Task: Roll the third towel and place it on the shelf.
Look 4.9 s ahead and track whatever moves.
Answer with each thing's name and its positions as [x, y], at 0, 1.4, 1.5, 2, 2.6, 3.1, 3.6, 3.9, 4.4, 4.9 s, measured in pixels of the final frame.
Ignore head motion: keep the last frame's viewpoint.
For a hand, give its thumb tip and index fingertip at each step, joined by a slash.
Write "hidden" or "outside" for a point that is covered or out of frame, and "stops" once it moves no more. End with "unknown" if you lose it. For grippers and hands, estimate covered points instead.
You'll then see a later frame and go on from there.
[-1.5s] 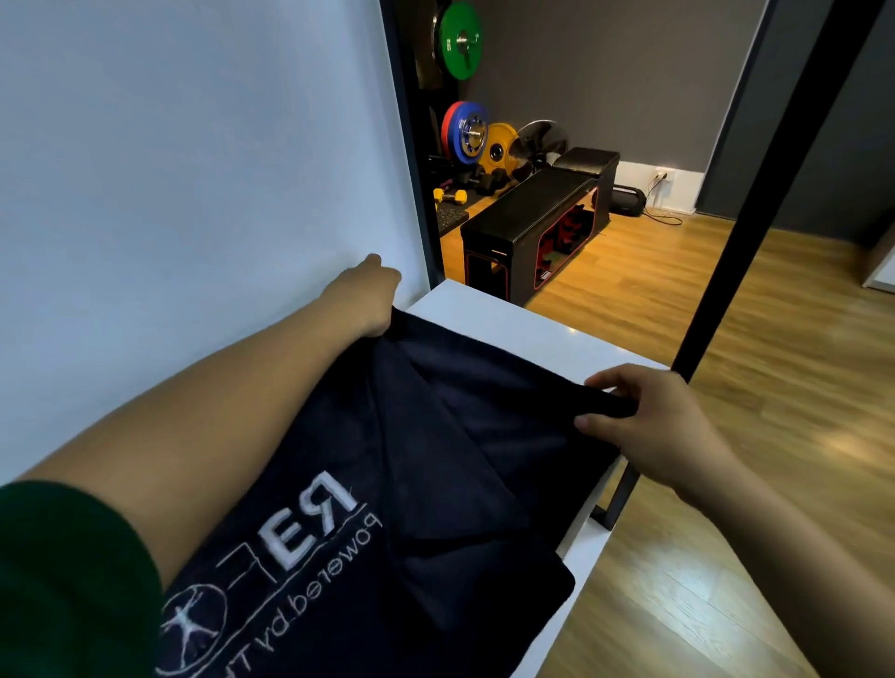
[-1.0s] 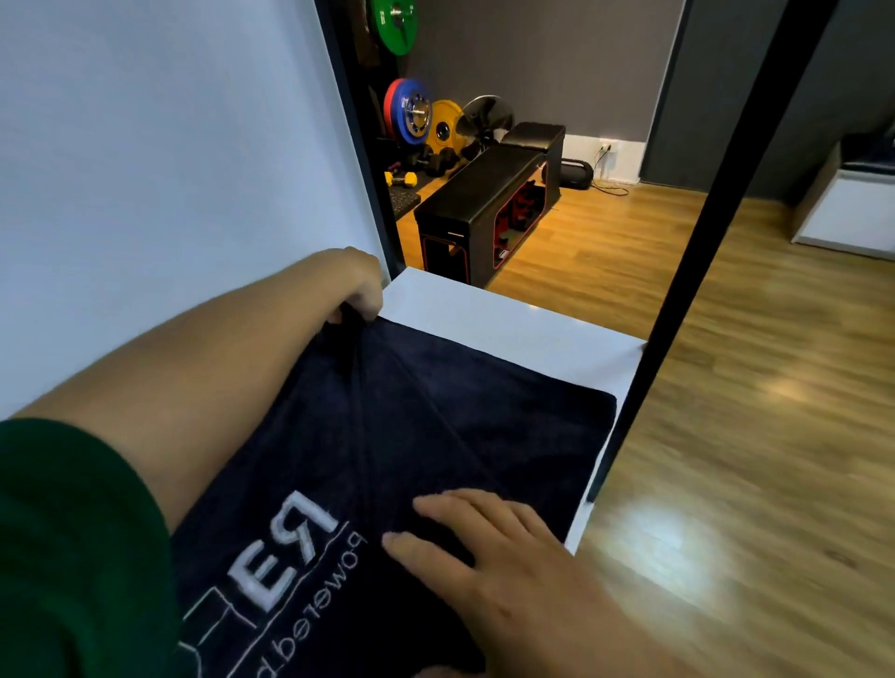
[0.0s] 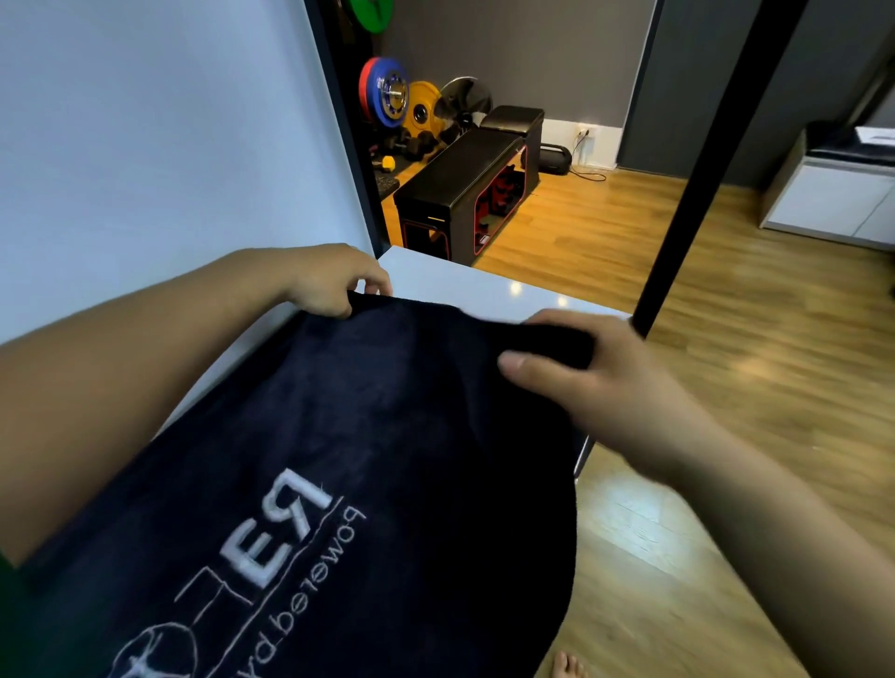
navy towel with white logo: [350, 503] [384, 495] [385, 498] [375, 488] [384, 493] [326, 551] [306, 565] [311, 544] [387, 486] [408, 457]
left hand: [344, 309]/[380, 309] [337, 295]/[328, 303] [326, 289]/[322, 291] [386, 320]/[363, 313] [346, 281]/[355, 284] [246, 430]/[258, 393] [217, 442]/[208, 410] [290, 428]/[291, 386] [404, 297]/[394, 274] [367, 286]/[391, 269]
right hand: [496, 358]/[497, 363] [591, 360]/[604, 373] [590, 358]/[605, 371] [584, 367]/[613, 377] [628, 352]/[654, 352] [321, 337]/[324, 310] [339, 317]/[357, 288] [347, 326]/[339, 306] [555, 373]/[563, 333] [603, 372]/[622, 361]

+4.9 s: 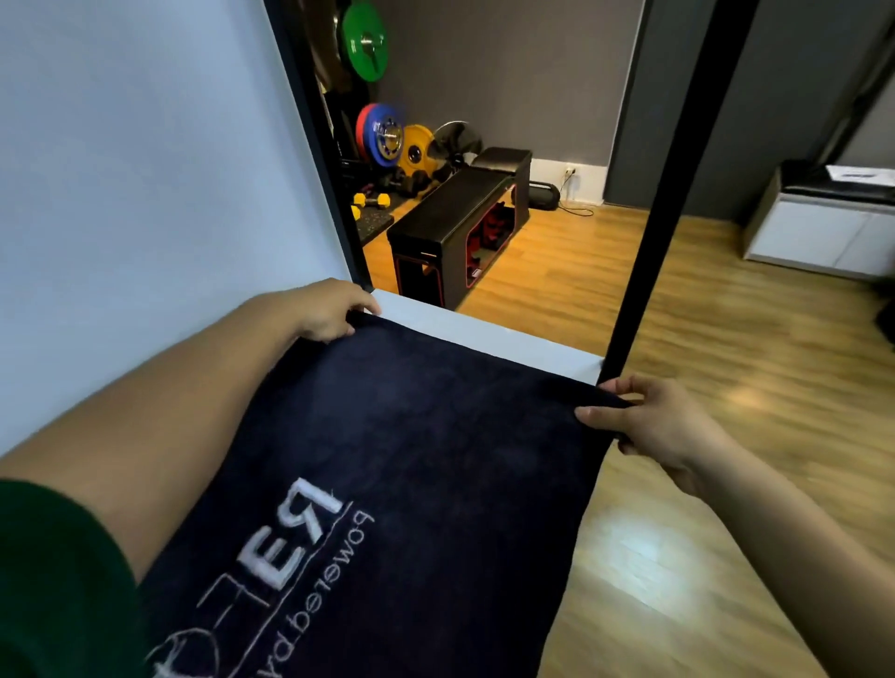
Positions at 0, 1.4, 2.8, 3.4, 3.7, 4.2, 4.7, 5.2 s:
navy towel with white logo: [385, 503] [348, 542] [350, 522] [363, 511] [362, 506] [361, 508] [382, 489] [382, 491]
left hand: [349, 329]/[374, 312] [346, 341]/[361, 326] [327, 352]/[322, 350] [365, 312]/[373, 314] [328, 332]/[342, 338] [364, 337]/[370, 320] [379, 337]/[414, 323] [360, 332]/[387, 330]
right hand: [576, 416]/[594, 405] [505, 406]/[525, 391] [494, 396]/[508, 392] [492, 392]/[519, 372] [498, 390]/[504, 367] [470, 399]/[486, 393] [482, 396]/[489, 380] [502, 396]/[480, 369]

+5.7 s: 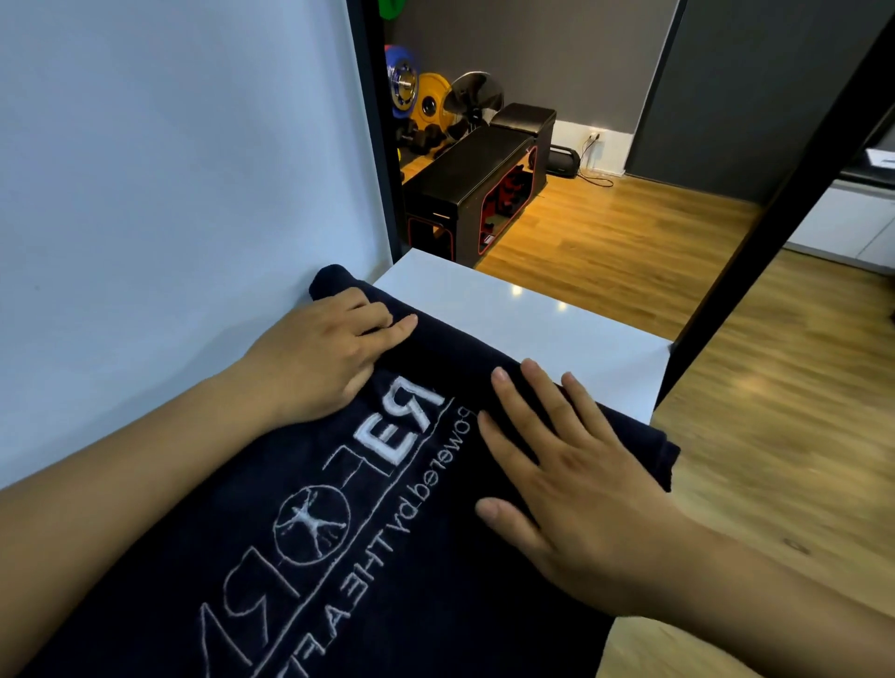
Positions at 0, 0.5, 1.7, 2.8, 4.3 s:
navy towel with white logo: [406, 475] [399, 469] [436, 454] [442, 434] [437, 428]
left hand: [376, 348]/[406, 318] [421, 337]/[467, 316] [405, 336]/[442, 301] [469, 304]/[485, 276] [473, 306]/[483, 266]
right hand: [484, 488]/[485, 409] [472, 391]/[482, 354] [475, 440]/[508, 360] [507, 344]/[533, 290] [496, 334]/[516, 290]

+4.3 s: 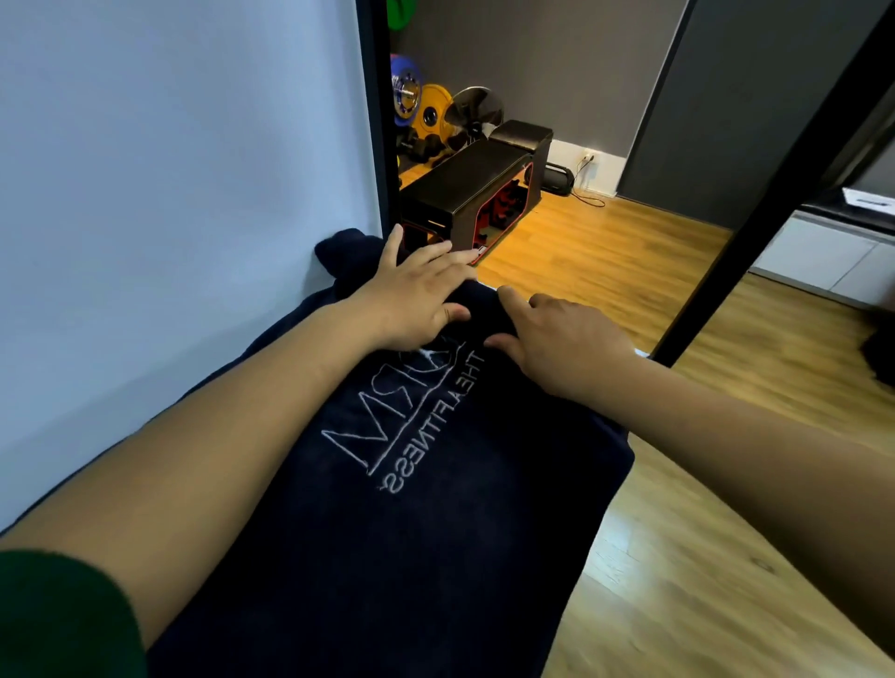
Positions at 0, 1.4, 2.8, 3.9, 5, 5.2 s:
navy towel with white logo: [420, 426] [430, 407] [398, 441] [455, 392] [435, 409] [434, 408]
left hand: [462, 310]/[473, 273] [415, 314]/[474, 268] [372, 395]/[377, 336] [462, 320]/[460, 267] [435, 364]/[437, 302] [429, 362]/[430, 309]
right hand: [483, 337]/[504, 297] [486, 357]/[506, 294] [384, 552]/[410, 438] [472, 386]/[507, 295] [453, 414]/[465, 323] [445, 440]/[460, 339]

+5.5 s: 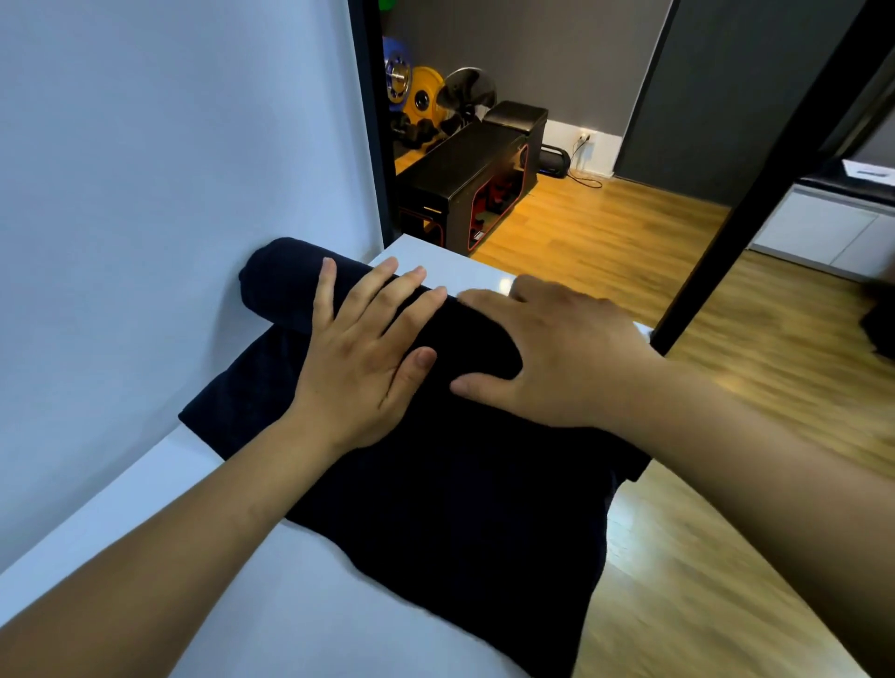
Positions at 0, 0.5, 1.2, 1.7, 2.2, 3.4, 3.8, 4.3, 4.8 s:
navy towel with white logo: [441, 391] [454, 352] [450, 369] [483, 342] [461, 363] [410, 420] [375, 604] outside hidden
left hand: [429, 333]/[432, 285] [456, 307]/[454, 249] [409, 369]/[395, 313] [452, 330]/[460, 266] [430, 273]/[460, 257] [426, 378]/[378, 395] [428, 677]/[422, 638] unknown
right hand: [451, 370]/[455, 276] [472, 329]/[465, 243] [452, 359]/[468, 269] [495, 370]/[517, 284] [444, 388]/[472, 297] [384, 514]/[397, 424] [429, 601]/[408, 566] unknown

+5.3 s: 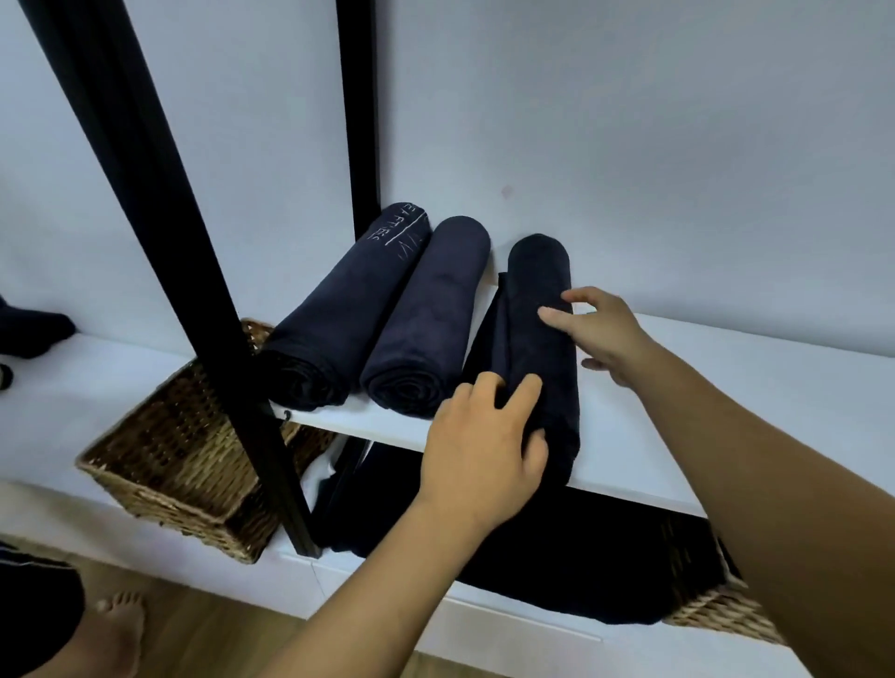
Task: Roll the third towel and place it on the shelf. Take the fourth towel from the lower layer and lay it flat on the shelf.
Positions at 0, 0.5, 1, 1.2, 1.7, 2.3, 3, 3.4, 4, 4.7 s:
navy towel with white logo: [536, 356] [501, 334] [497, 331] [482, 329] stops
plain navy towel: [524, 545] [524, 545] [524, 545] [524, 545] [524, 545] [519, 516] [524, 579] [678, 663] outside [791, 463]
left hand: [536, 432]/[524, 383] [495, 416]/[487, 365] [475, 409]/[466, 368] [470, 445]/[462, 391] [458, 619]/[452, 587] [383, 521]/[381, 530] [334, 534]/[331, 537] [398, 507]/[393, 498] [640, 405]/[615, 392] [586, 306]/[569, 306]
right hand: [539, 303]/[556, 295] [473, 307]/[514, 260] [485, 318]/[486, 292] [499, 360]/[494, 336] [496, 616]/[492, 594] [618, 581]/[614, 597] [724, 625]/[719, 628] outside outside outside

